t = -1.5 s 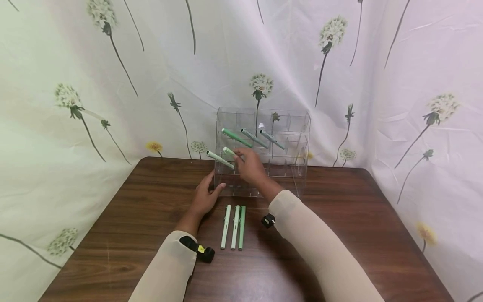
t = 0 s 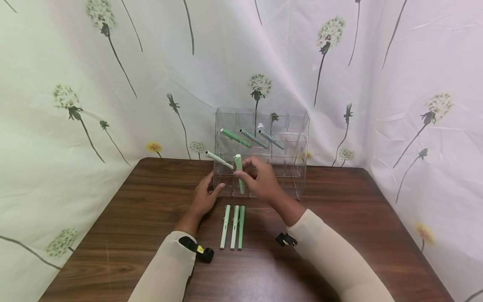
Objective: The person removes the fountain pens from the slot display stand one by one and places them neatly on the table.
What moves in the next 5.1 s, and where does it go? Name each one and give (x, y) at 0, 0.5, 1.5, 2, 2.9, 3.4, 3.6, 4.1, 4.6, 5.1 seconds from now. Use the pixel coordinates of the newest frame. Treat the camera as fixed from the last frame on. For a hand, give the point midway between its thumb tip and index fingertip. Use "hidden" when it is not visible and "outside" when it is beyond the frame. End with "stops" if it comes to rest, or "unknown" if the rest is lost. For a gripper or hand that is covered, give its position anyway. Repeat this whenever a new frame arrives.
light green fountain pen: (240, 174) (249, 188) (251, 217) (250, 222) (246, 228) stops
right hand: (228, 171) (236, 169) (239, 201) (240, 207) (239, 214) (236, 213) (235, 213) (236, 212) (238, 210) (241, 206)

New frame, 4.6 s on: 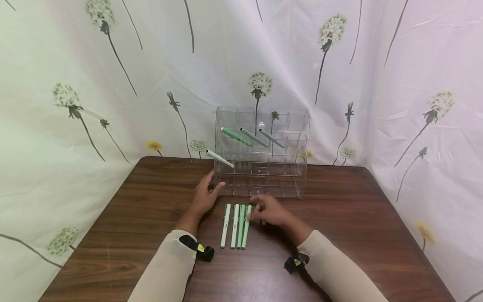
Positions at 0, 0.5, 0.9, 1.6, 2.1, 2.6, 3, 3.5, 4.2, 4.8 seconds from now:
right hand: (239, 208) (242, 204) (238, 195) (224, 171) (213, 160) (212, 155) (208, 158) (206, 160) (207, 157) (205, 151)

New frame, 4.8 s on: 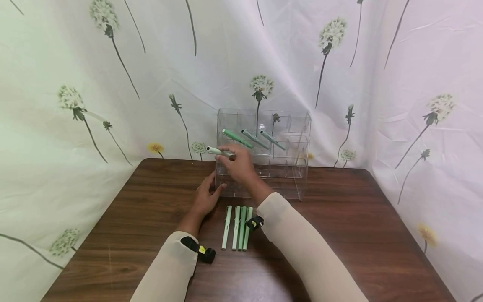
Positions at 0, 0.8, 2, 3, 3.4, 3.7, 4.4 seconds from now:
pale mint fountain pen: (223, 154) (226, 161) (247, 198) (257, 215) (260, 220) (259, 223) (257, 226)
right hand: (207, 153) (211, 160) (227, 181) (243, 202) (248, 206) (247, 209) (246, 213)

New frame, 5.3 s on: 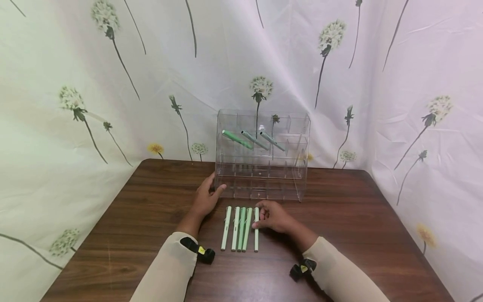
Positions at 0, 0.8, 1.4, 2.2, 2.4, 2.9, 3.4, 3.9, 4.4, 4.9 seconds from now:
right hand: (244, 216) (246, 213) (251, 205) (258, 180) (259, 171) (264, 145) (261, 140) (258, 139) (260, 139) (262, 136)

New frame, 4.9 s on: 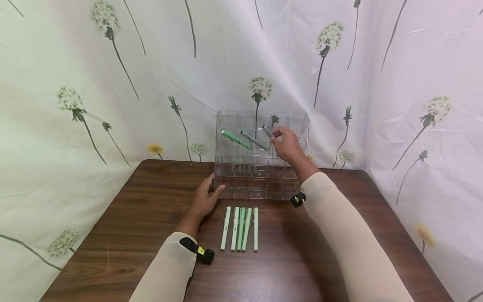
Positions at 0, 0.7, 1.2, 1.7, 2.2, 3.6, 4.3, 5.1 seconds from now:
blue-grey fountain pen: (273, 138) (277, 127) (277, 131) (267, 149) (268, 176) (266, 222) (266, 227) (266, 229)
right hand: (261, 137) (265, 126) (265, 128) (254, 141) (251, 160) (252, 208) (251, 215) (251, 214)

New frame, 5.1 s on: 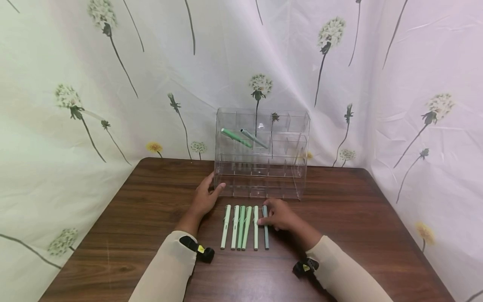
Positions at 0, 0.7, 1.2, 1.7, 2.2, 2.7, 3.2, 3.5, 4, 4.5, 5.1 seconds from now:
right hand: (251, 213) (250, 212) (249, 212) (250, 212) (255, 206) (260, 198) (258, 182) (255, 169) (249, 148) (246, 136) (240, 137)

